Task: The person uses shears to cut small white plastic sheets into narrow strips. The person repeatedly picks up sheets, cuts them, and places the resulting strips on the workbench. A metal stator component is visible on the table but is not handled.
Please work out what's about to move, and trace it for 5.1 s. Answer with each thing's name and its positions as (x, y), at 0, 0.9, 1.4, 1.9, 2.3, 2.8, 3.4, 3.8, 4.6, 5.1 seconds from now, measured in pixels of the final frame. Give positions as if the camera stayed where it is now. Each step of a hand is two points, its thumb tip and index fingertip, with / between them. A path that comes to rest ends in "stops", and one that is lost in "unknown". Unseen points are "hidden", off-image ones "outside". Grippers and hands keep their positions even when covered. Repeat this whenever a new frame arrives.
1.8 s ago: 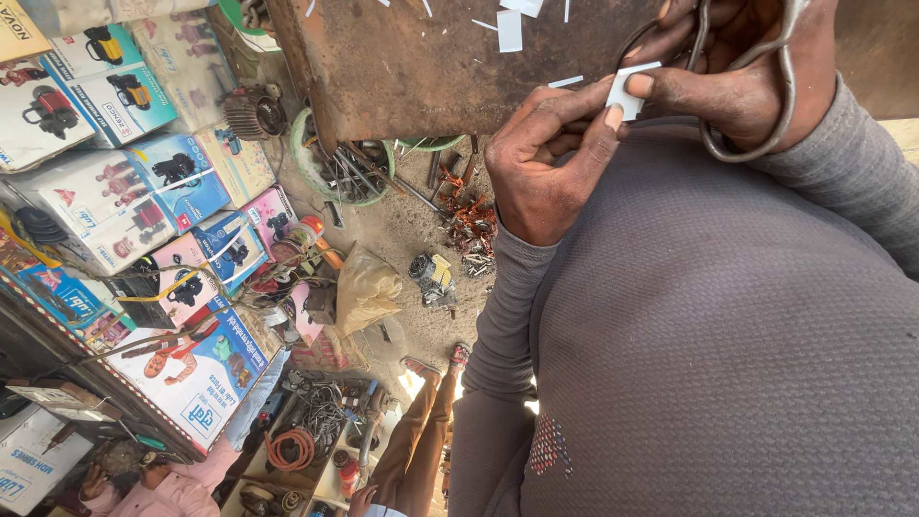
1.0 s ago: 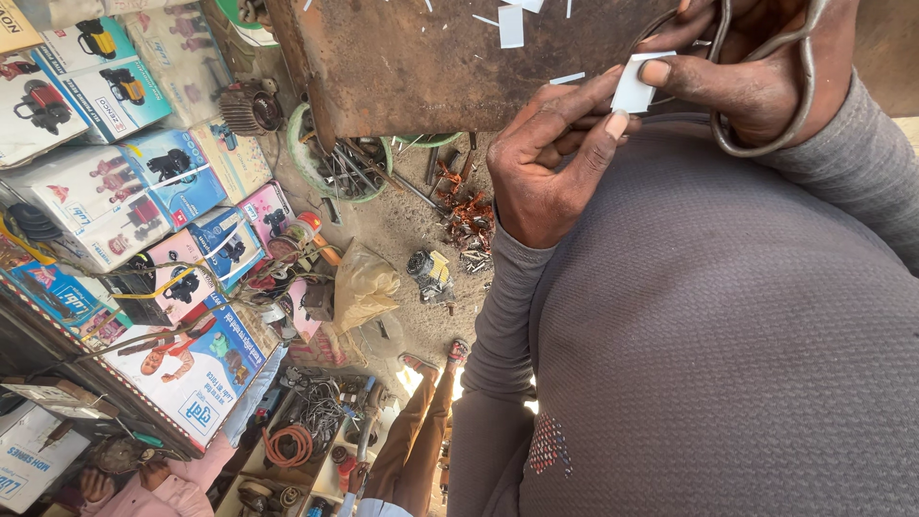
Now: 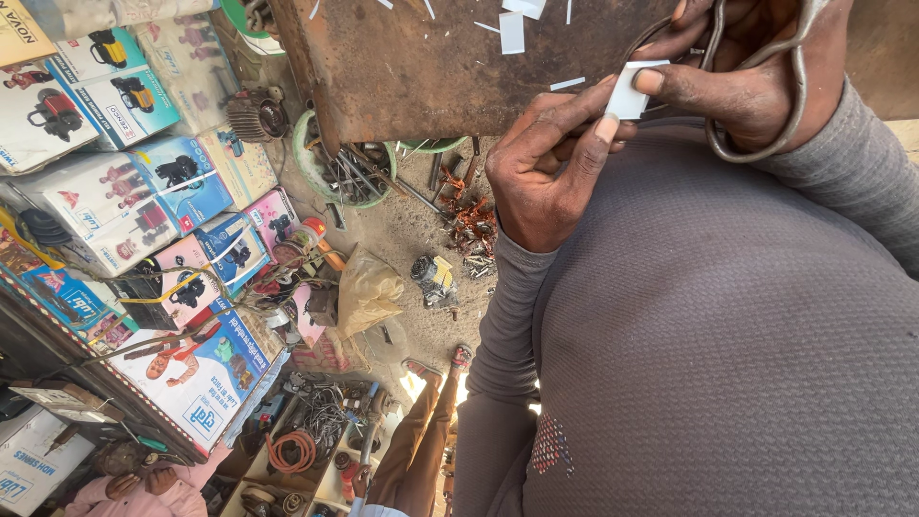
large metal shears: (754, 50) (752, 57) (759, 57) (760, 58) (756, 60) (762, 62) (753, 62) (776, 56) (678, 80) (679, 73)
folded white plastic piece: (630, 89) (630, 94) (634, 92) (634, 97) (631, 97) (636, 102) (632, 105) (620, 67) (572, 14) outside
small white plastic sheet: (633, 90) (634, 95) (639, 93) (638, 98) (635, 100) (640, 105) (636, 108) (626, 70) (582, 15) outside
left hand: (604, 122)/(605, 92) (611, 114)/(609, 83) (613, 120)/(608, 85) (608, 123)/(606, 88) (610, 111)/(608, 82) (617, 105)/(610, 89) (613, 107)/(608, 87) (597, 80)/(588, 61) (550, 52)/(533, 36) (554, 29)/(538, 28)
right hand: (657, 71)/(684, 35) (648, 77)/(682, 23) (658, 71)/(692, 20) (647, 80)/(686, 21) (647, 84)/(687, 21) (644, 87)/(683, 29) (649, 97)/(678, 24) (666, 82)/(694, 22) (625, 140)/(652, 89) (620, 145)/(652, 99)

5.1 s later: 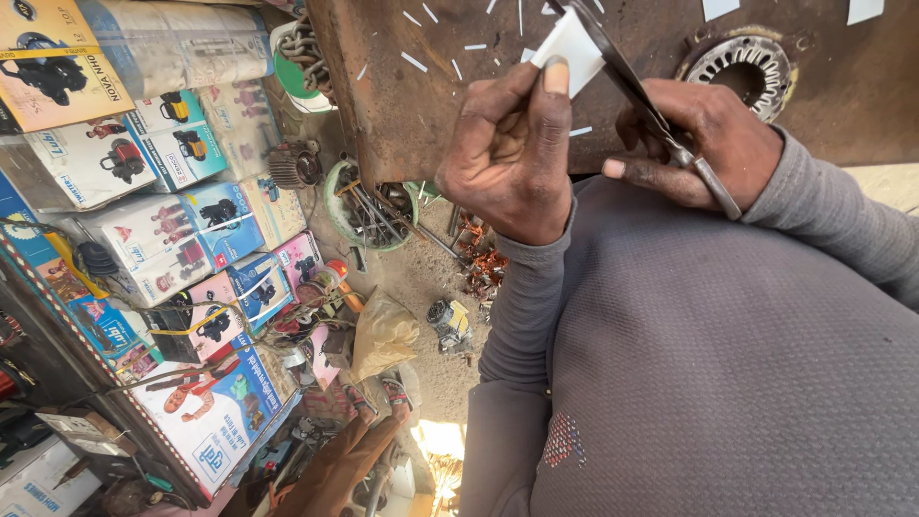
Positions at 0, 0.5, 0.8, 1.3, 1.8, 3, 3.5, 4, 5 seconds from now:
large metal shears: (661, 124) (664, 131) (665, 131) (662, 125) (669, 109) (692, 98) (709, 97) (697, 109) (654, 163)
folded white plastic piece: (570, 53) (572, 57) (575, 57) (584, 63) (607, 62) (577, 130) (596, 162) (594, 183) (555, 146)
small white plastic sheet: (574, 56) (578, 58) (582, 58) (591, 62) (609, 64) (487, 70) stops
left hand: (552, 84)/(539, 84) (558, 89)/(544, 86) (562, 85)/(548, 83) (570, 89)/(557, 81) (587, 86)/(576, 81) (566, 143)/(545, 115) (592, 164)/(584, 146) (596, 179)/(586, 163) (549, 148)/(536, 141)
right hand: (613, 182)/(639, 145) (612, 179)/(643, 155) (618, 167)/(657, 160) (617, 168)/(659, 156) (622, 145)/(666, 148) (621, 140)/(635, 101) (627, 155)/(636, 113) (611, 163)/(636, 136) (634, 220)/(637, 192)

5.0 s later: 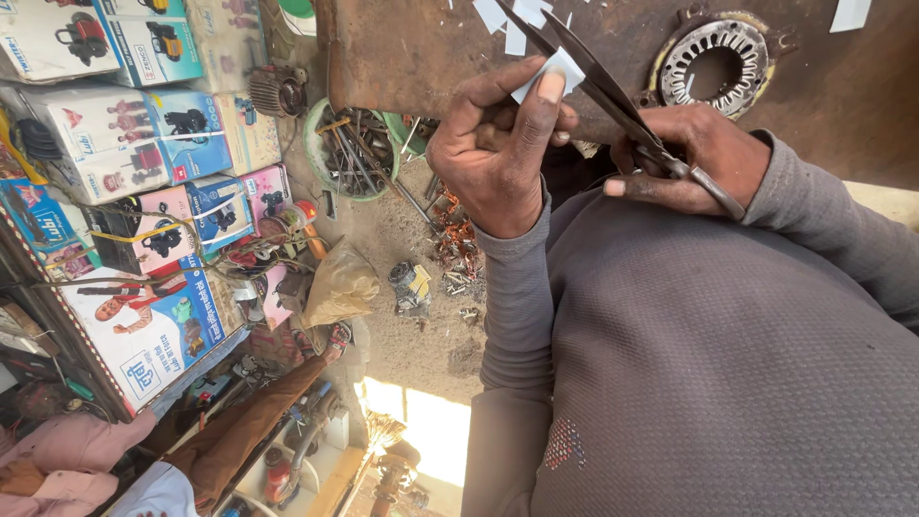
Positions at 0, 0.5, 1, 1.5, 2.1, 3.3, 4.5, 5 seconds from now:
large metal shears: (646, 141) (649, 142) (648, 139) (748, 92) (899, 105) (816, 103) stops
folded white plastic piece: (551, 76) (556, 76) (553, 76) (480, 78) (512, 43) (512, 43) (496, 76) (495, 57)
small white plastic sheet: hidden hidden hidden hidden hidden (469, 63) (498, 78) (497, 60)
left hand: (545, 88)/(532, 79) (549, 87)/(536, 77) (545, 85)/(535, 72) (480, 83)/(467, 64) (610, 31)/(605, 2) (471, 60)/(460, 45) (492, 79)/(493, 64) (487, 66)/(481, 30)
right hand: (613, 196)/(622, 169) (617, 196)/(621, 177) (618, 185)/(645, 184) (672, 118)/(706, 125) (825, 77)/(832, 103) (831, 104)/(849, 94) (513, 73)/(502, 69) (517, 51)/(512, 31)

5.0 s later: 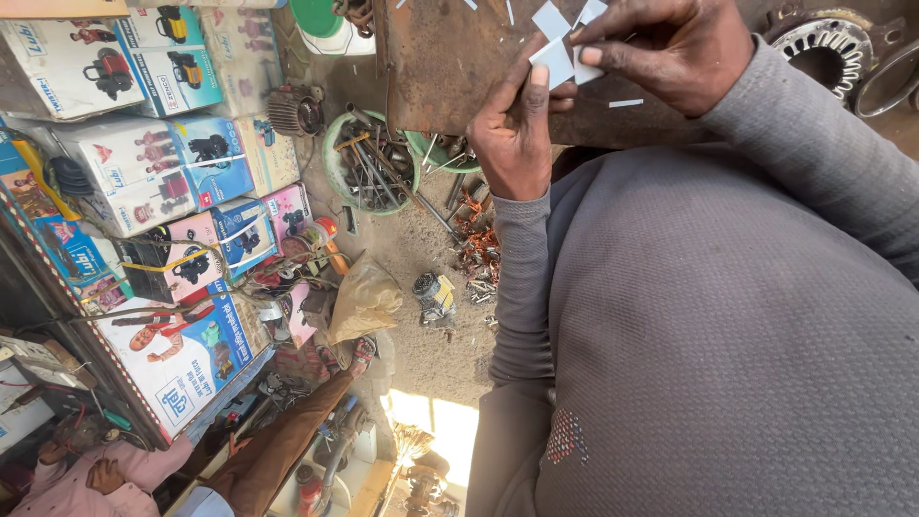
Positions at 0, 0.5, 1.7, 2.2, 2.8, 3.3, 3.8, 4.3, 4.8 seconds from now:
large metal shears: (887, 79) (887, 79) (887, 79) (887, 79) (887, 79) (887, 79) (887, 79) (897, 100) (827, 90)
folded white plastic piece: (551, 63) (589, 59) (593, 56) (600, 55) (603, 56) (601, 67) (608, 72) (631, 60) (636, 34)
small white plastic sheet: (554, 66) (592, 64) (596, 59) (604, 58) (607, 58) (605, 69) (612, 75) (635, 63) (641, 37)
left hand: (545, 73)/(536, 37) (572, 78)/(570, 38) (589, 90)/(572, 45) (582, 91)/(582, 53) (590, 91)/(584, 54) (582, 91)/(579, 71) (590, 82)/(583, 64) (612, 70)/(603, 56) (615, 48)/(602, 37)
right hand: (581, 56)/(574, 36) (605, 53)/(610, 34) (608, 57)/(611, 37) (611, 53)/(617, 42) (616, 56)/(621, 49) (612, 66)/(623, 53) (677, 55)/(675, 43) (904, 103)/outside (879, 80)/(903, 72)

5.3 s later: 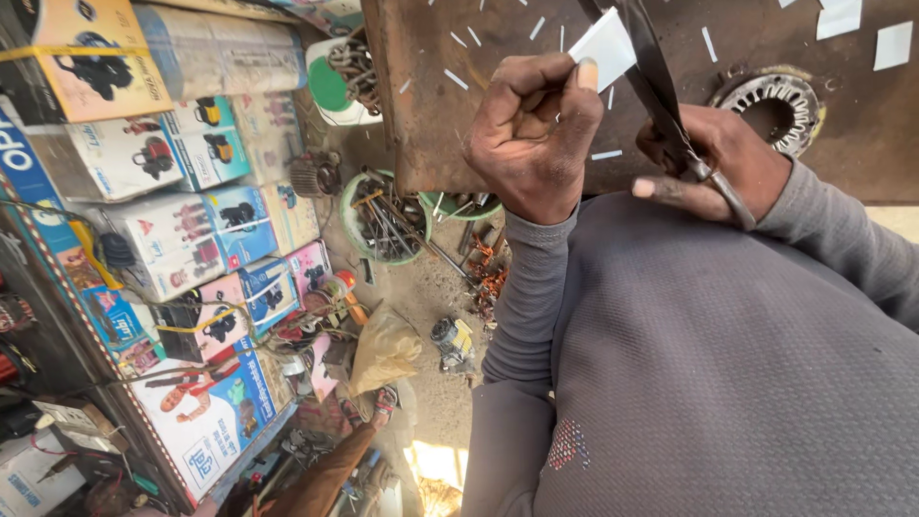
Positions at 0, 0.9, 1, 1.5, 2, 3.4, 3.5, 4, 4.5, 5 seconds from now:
large metal shears: (672, 129) (681, 143) (679, 142) (718, 128) (781, 110) (702, 116) (701, 117) (728, 121) (726, 124) (646, 161)
folded white plastic piece: (603, 49) (612, 59) (617, 60) (612, 92) (524, 112) (602, 145) (602, 152) (608, 154) (619, 157) (551, 103)
small white plastic sheet: (606, 52) (615, 62) (619, 63) (616, 94) (526, 114) (544, 89) stops
left hand: (587, 84)/(572, 81) (606, 91)/(584, 85) (607, 92)/(585, 87) (594, 118)/(581, 102) (524, 117)/(506, 115) (591, 154)/(585, 130) (595, 158)/(591, 134) (594, 158)/(590, 141) (617, 159)/(615, 146) (548, 120)/(538, 110)
right hand: (640, 195)/(658, 159) (639, 174)/(663, 171) (639, 172)/(665, 172) (658, 149)/(674, 153) (696, 108)/(709, 108) (630, 146)/(643, 116) (631, 150)/(648, 120) (641, 154)/(663, 127) (643, 157)/(667, 122) (621, 210)/(629, 182)

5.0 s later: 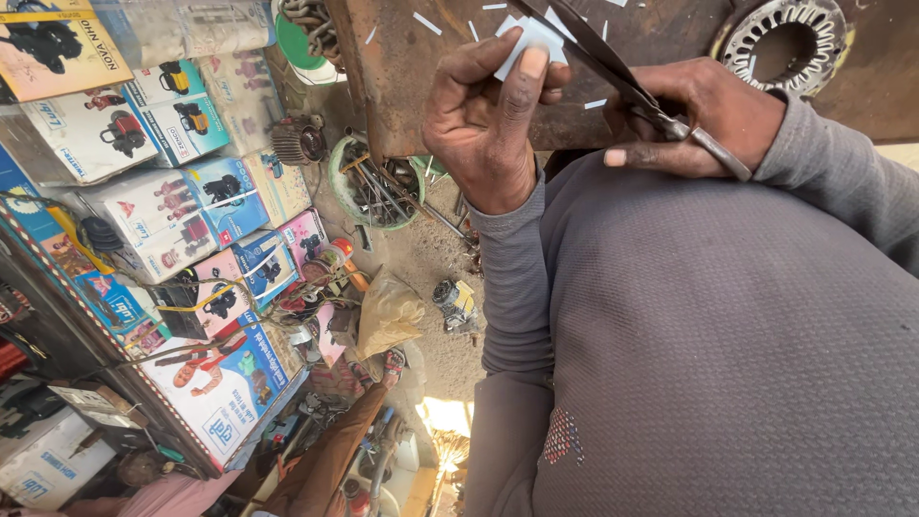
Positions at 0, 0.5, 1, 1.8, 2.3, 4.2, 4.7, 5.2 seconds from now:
large metal shears: (646, 108) (649, 106) (646, 108) (659, 102) (720, 74) hidden outside outside
folded white plastic piece: (531, 47) (526, 42) (526, 44) (532, 40) (480, 87) hidden hidden hidden
left hand: (528, 69)/(516, 56) (523, 61)/(510, 50) (524, 61)/(511, 52) (532, 59)/(520, 52) (487, 86)/(476, 73) outside outside outside
right hand: (619, 166)/(628, 132) (620, 161)/(639, 137) (619, 165)/(640, 144) (624, 152)/(650, 136) (655, 104)/(688, 99) (834, 59)/(852, 74) (896, 33)/outside (888, 30)/outside

